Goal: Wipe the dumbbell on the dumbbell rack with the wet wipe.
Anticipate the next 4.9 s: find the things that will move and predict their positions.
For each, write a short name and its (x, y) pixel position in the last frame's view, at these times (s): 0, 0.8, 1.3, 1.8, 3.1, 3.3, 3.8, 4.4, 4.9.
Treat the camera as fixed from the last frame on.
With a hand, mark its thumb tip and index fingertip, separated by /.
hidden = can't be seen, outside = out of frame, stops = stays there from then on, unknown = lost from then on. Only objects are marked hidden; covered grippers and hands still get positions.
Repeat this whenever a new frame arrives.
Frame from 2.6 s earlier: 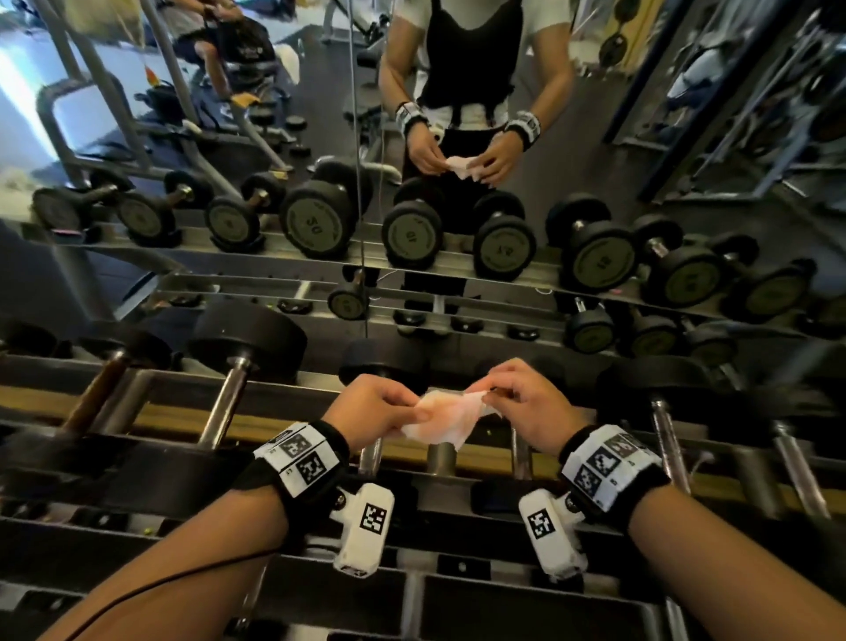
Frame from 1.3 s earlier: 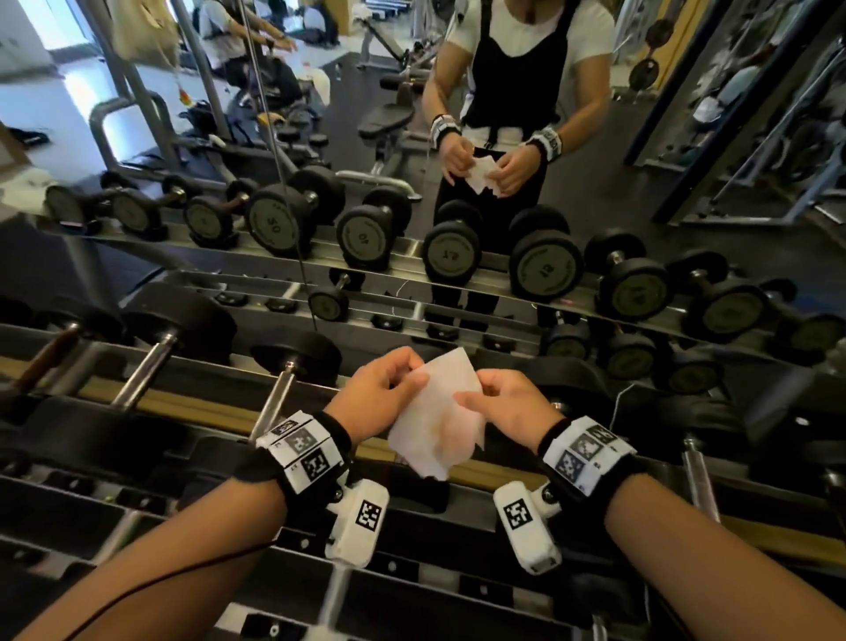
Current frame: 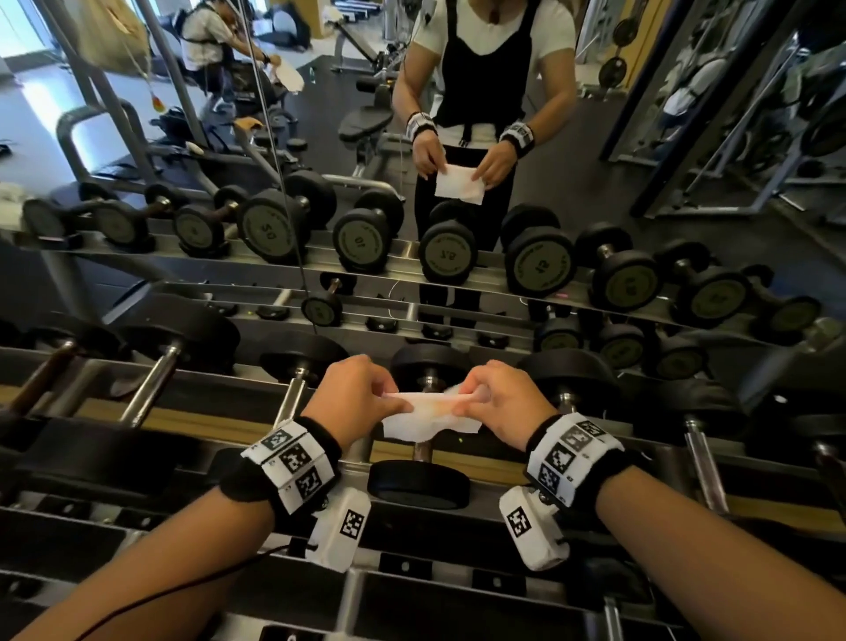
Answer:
white wet wipe: (430, 415) (408, 415) (382, 399) (402, 407) (420, 412) (423, 412) (430, 441) (422, 397) (420, 425)
left hand: (409, 406)/(395, 404) (380, 398)/(390, 381) (381, 402)/(411, 373) (394, 399)/(404, 383) (415, 470)/(402, 442) (417, 471)/(408, 455) stops
right hand: (453, 412)/(459, 400) (442, 410)/(449, 365) (407, 422)/(400, 384) (412, 382)/(410, 375) (436, 419)/(411, 423) (436, 427)/(411, 425) (422, 442)/(410, 456) (434, 409)/(414, 408) (432, 426)/(411, 428)

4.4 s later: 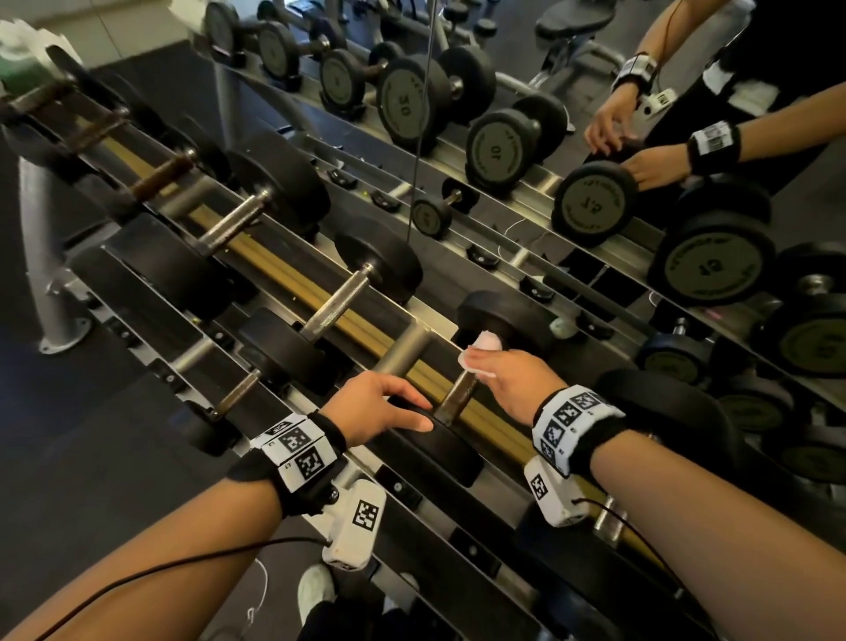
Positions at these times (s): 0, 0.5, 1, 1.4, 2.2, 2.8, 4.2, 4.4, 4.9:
white wet wipe: (478, 353) (462, 381) (460, 393) (470, 359) (490, 355) (464, 356) (475, 383) (518, 358) (487, 371)
right hand: (485, 373)/(464, 360) (474, 389)/(451, 379) (465, 396)/(452, 389) (484, 378)/(457, 368) (488, 377)/(464, 355) (457, 365)/(452, 363) (478, 372)/(465, 377) (528, 361)/(518, 347) (487, 404)/(472, 362)

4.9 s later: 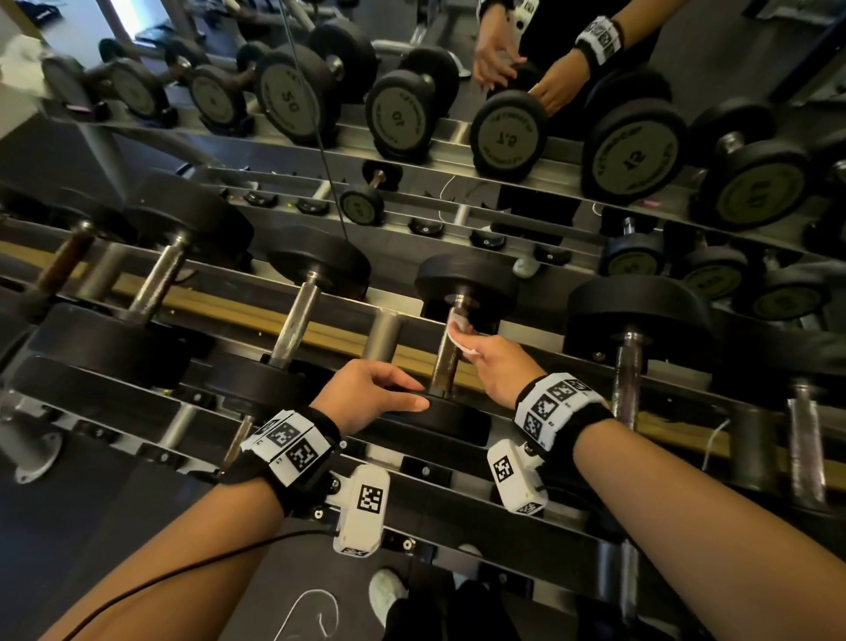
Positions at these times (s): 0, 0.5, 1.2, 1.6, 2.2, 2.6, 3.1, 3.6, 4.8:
white wet wipe: (461, 332) (476, 319) (464, 317) (453, 363) (447, 349) (438, 365) (461, 360) (486, 352) (467, 357)
right hand: (473, 363)/(445, 329) (486, 340)/(462, 316) (462, 330)/(448, 314) (463, 382)/(437, 358) (465, 372)/(434, 347) (463, 390)/(427, 372) (492, 348)/(482, 344) (481, 349)/(481, 321) (466, 352)/(449, 343)

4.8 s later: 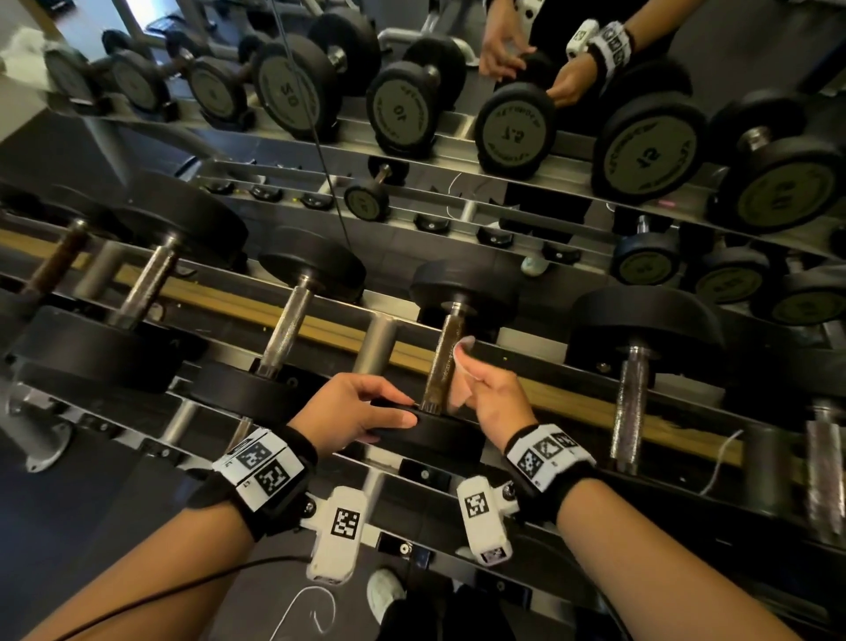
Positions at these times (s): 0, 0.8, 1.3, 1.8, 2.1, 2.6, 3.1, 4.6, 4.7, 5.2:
white wet wipe: (461, 370) (461, 357) (470, 378) (458, 377) (474, 335) (459, 367) (424, 366) (390, 359) (390, 359) (421, 349)
left hand: (412, 422)/(412, 407) (411, 421)/(411, 407) (409, 422)/(411, 408) (411, 420)/(411, 404) (410, 421)/(410, 406) (410, 420)/(411, 406) (402, 386)/(423, 339) (388, 341)/(404, 341) (389, 340)/(401, 346) (418, 343)/(430, 332)
right hand: (460, 364)/(443, 355) (467, 365)/(454, 341) (462, 372)/(454, 365) (456, 383)/(439, 378) (468, 335)/(460, 330) (450, 368)/(440, 373) (440, 345)/(426, 344) (401, 340)/(403, 340) (401, 346)/(407, 340) (420, 438)/(417, 403)

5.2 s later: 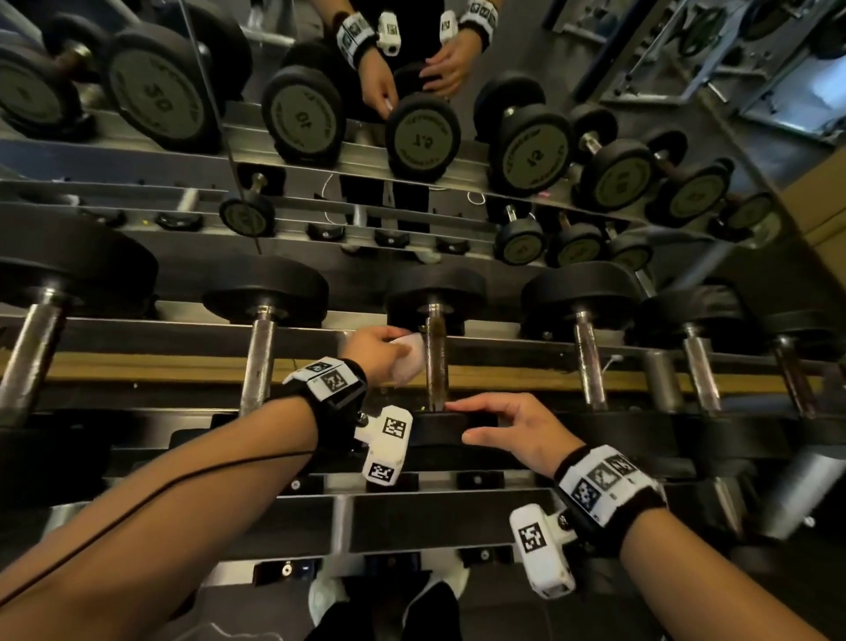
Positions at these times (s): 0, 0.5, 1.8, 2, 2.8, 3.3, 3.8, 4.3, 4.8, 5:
white wet wipe: (407, 357) (416, 369) (403, 348) (411, 379) (405, 355) (408, 369) (413, 352) (413, 350) (420, 344) (421, 380)
left hand: (405, 352)/(409, 338) (418, 361)/(429, 351) (401, 347)/(410, 338) (416, 373)/(429, 370) (399, 353)/(406, 343) (409, 363)/(423, 353) (417, 352)/(423, 337) (414, 352)/(422, 337) (426, 341)/(438, 326) (426, 378)/(435, 387)

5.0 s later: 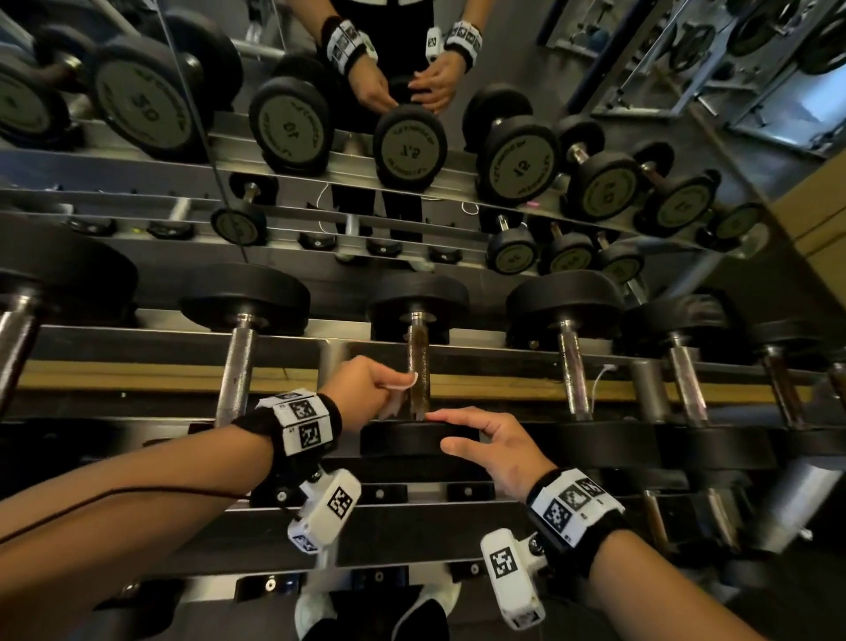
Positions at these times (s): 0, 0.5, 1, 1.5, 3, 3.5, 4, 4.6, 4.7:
white wet wipe: (400, 389) (410, 362) (473, 357) (536, 351) (572, 388) (568, 330) (575, 385) (575, 381) (571, 396)
left hand: (406, 387)/(415, 396) (414, 362)/(425, 361) (400, 410)/(419, 419) (537, 348)/(541, 335) (586, 390)/(587, 395) (564, 328)/(579, 323) (574, 393)/(597, 401) (584, 384)/(592, 384) (571, 399)/(588, 398)
right hand: (441, 445)/(429, 415) (438, 445)/(428, 415) (455, 446)/(432, 417) (612, 412)/(609, 403) (629, 421)/(629, 423) (626, 418)/(628, 423) (630, 418)/(631, 419) stops

